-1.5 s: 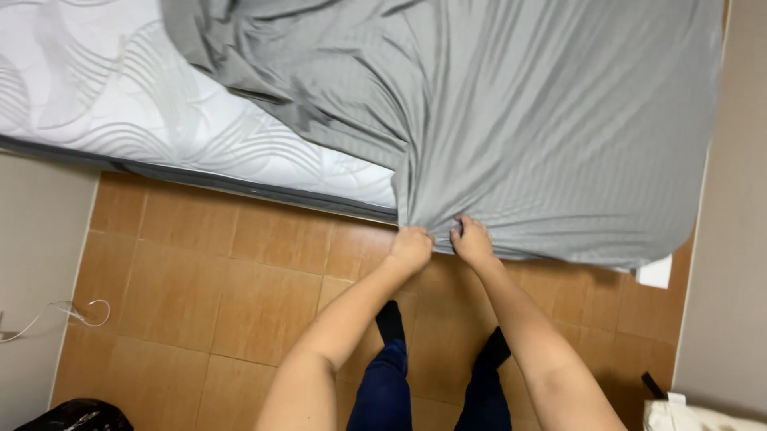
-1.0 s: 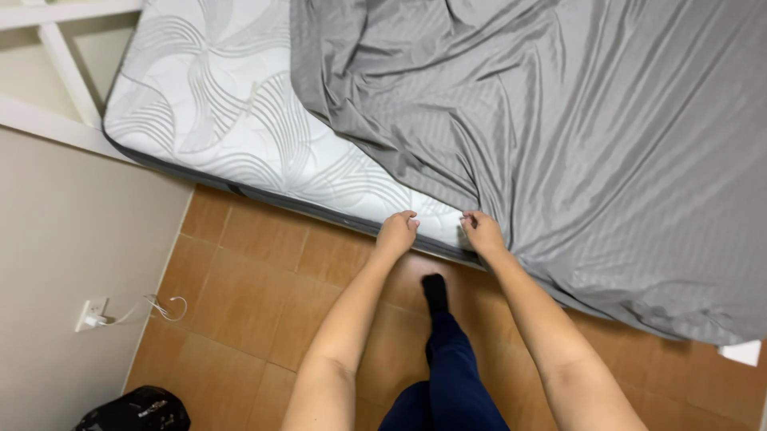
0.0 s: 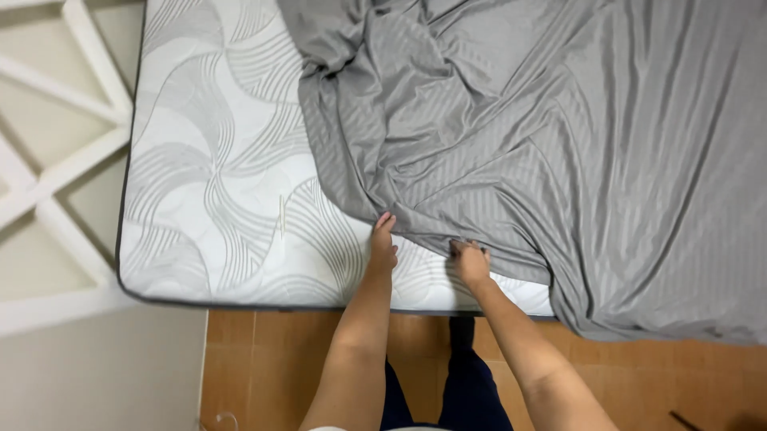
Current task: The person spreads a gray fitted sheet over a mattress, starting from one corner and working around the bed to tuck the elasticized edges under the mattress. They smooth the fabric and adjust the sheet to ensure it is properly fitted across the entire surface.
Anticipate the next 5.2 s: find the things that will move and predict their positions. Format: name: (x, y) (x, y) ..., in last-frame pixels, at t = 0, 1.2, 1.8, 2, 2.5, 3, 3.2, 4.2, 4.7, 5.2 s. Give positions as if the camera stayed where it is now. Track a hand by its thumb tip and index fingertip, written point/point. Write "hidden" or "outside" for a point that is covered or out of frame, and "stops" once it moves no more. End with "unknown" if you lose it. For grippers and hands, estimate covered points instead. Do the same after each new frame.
gray fitted sheet: (551, 156) (473, 157) (427, 110) (419, 104) (428, 100) (390, 68) (400, 68) (452, 54) (399, 16) (400, 32)
left hand: (393, 216)/(389, 211) (271, 225)/(284, 212) (269, 208)/(279, 202) (243, 192)/(255, 189) (292, 133)/(293, 130) (223, 108)/(231, 108) (230, 120)/(237, 116) (301, 50)/(302, 49) outside (290, 74)/(293, 56)
right hand: (458, 252)/(452, 238) (338, 257)/(345, 247) (289, 156)/(311, 150) (288, 171)/(293, 156) (287, 184)/(280, 173) (282, 65)/(288, 76) (289, 57)/(303, 56) (332, 73)/(343, 77) (332, 50)/(350, 32) (329, 97)/(338, 84)

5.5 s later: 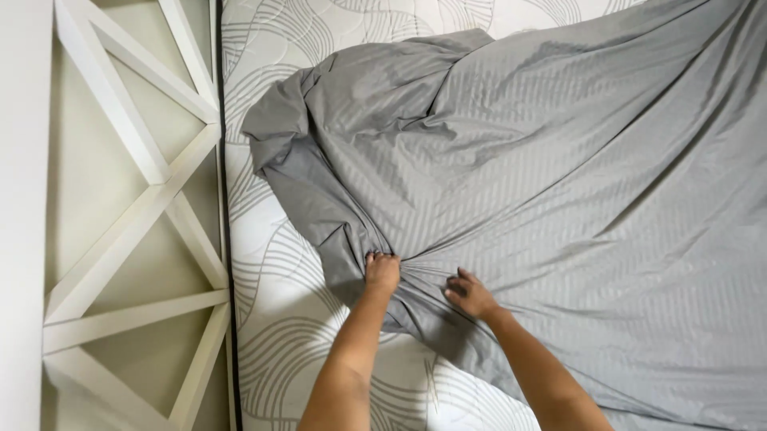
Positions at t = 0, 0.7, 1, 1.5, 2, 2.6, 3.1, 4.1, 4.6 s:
gray fitted sheet: (539, 204) (532, 233) (533, 272) (524, 313) (532, 331) (545, 392) (535, 389) (557, 372) (574, 333)
left hand: (397, 261)/(397, 261) (426, 370)/(428, 350) (426, 361)/(429, 335) (389, 379)/(392, 371) outside/(438, 426) outside outside outside outside/(409, 426)
right hand: (446, 294)/(449, 280) (490, 336)/(493, 336) (498, 349)/(500, 347) (446, 427)/(451, 392) outside outside outside outside (515, 424)/(513, 418)

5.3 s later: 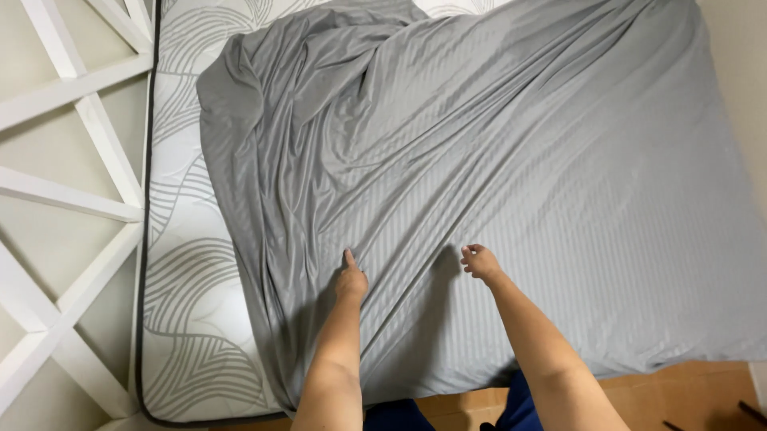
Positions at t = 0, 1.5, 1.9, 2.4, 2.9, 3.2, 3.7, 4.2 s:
gray fitted sheet: (479, 198) (445, 158) (443, 157) (442, 123) (432, 83) (420, 74) (422, 52) (434, 39)
left hand: (363, 272)/(344, 249) (366, 172)/(360, 167) (350, 124)/(347, 123) (371, 111)/(368, 115) (380, 97)/(367, 98) (381, 99)/(366, 100) (377, 84)/(365, 82) outside
right hand: (462, 247)/(464, 249) (466, 122)/(465, 125) (471, 56)/(471, 62) (459, 41)/(476, 23) outside outside (426, 10)/outside (425, 15)/outside

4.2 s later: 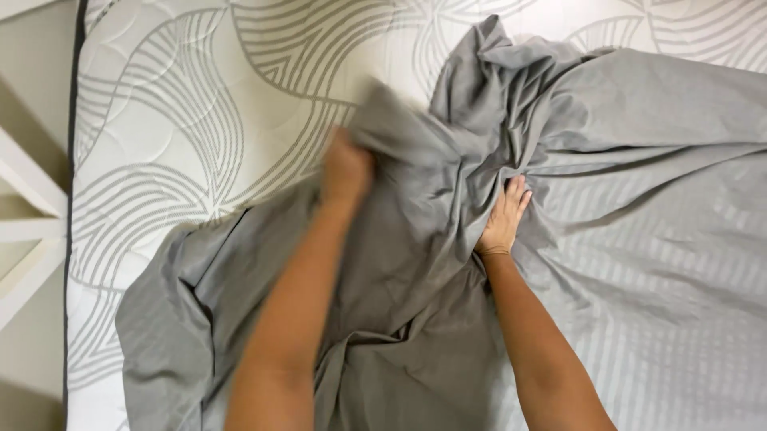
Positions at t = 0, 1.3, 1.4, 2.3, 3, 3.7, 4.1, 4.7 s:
gray fitted sheet: (479, 263) (486, 202) (502, 205) (559, 203) (600, 155) (608, 150) (637, 135) (616, 150)
left hand: (352, 149)/(342, 134) (493, 148)/(499, 115) (496, 145)/(500, 112) (583, 68)/outside outside (698, 44)/(697, 16) (686, 41)/(688, 11) (667, 85)/(682, 69)
right hand: (476, 203)/(498, 177) (478, 206)/(490, 180) (507, 191)/(510, 170) outside (752, 43)/outside (757, 37)/outside (685, 98)/(708, 75) (651, 122)/(668, 97)

